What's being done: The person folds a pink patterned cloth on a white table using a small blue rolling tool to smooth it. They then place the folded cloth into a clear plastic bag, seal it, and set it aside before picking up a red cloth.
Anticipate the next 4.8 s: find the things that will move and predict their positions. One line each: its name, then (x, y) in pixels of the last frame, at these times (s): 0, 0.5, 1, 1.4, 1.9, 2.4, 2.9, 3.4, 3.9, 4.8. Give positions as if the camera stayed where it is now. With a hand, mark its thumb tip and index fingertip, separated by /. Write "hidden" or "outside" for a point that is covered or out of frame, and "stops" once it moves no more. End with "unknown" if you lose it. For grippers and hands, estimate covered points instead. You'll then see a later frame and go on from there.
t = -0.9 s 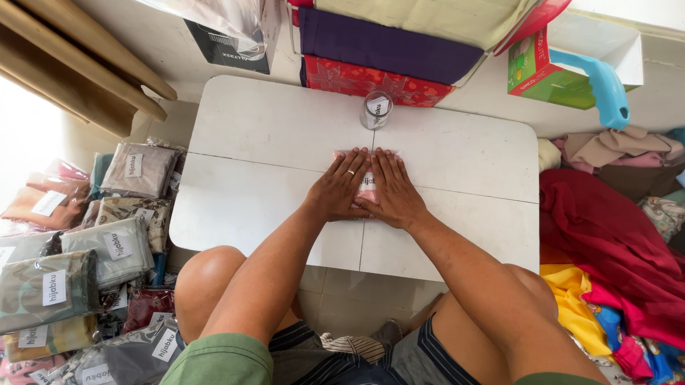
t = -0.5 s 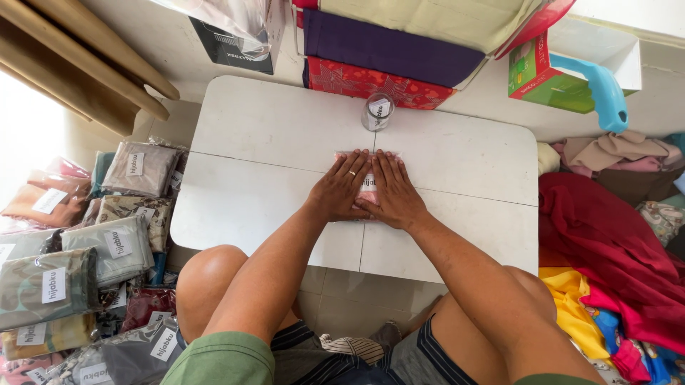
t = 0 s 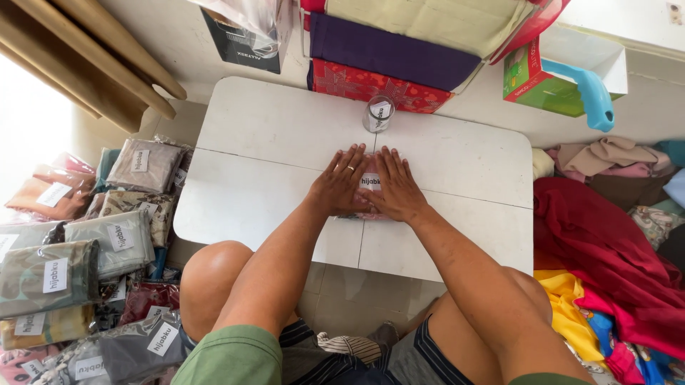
pink patterned cloth in clear plastic bag: (369, 185) (366, 183) (364, 183) (363, 182) (366, 184) (384, 155) outside (55, 327) outside hidden
dark red sheer cloth: (599, 246) (599, 246) (599, 246) (599, 246) (599, 246) (599, 246) (599, 246) (599, 246) (599, 246) (636, 240)
left hand: (370, 210)/(366, 157) (363, 209)/(362, 160) (362, 209)/(362, 161) (363, 209)/(361, 160) (353, 183)/(335, 152) (364, 144)/(345, 93) outside (99, 314)/(76, 352) (86, 344)/outside (410, 232)/(411, 209)
right hand: (361, 191)/(378, 155) (363, 198)/(374, 162) (362, 198)/(373, 162) (361, 196)/(373, 161) (385, 173)/(398, 151) (442, 110)/(450, 97) (388, 131)/(383, 121) (384, 137)/(381, 123) (375, 169)/(371, 136) (676, 273)/outside

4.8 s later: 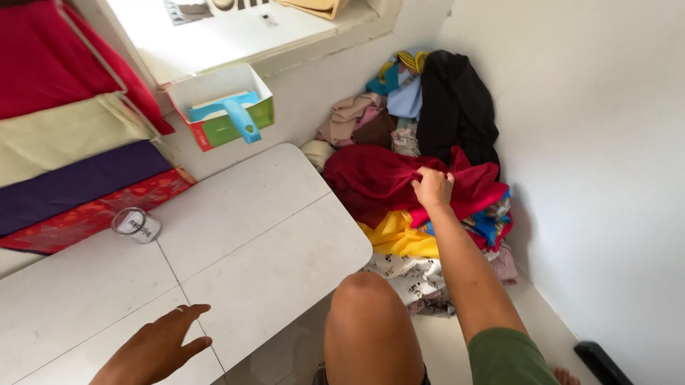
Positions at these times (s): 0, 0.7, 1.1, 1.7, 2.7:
dark red sheer cloth: (387, 180) outside outside outside outside
left hand: (209, 340)/(205, 314) (127, 366)/(113, 340) outside outside outside/(58, 332)
right hand: (415, 182)/(418, 174) (161, 312)/(166, 293) (120, 377)/(88, 324) (217, 361)/(213, 333) (132, 347)/(141, 306)

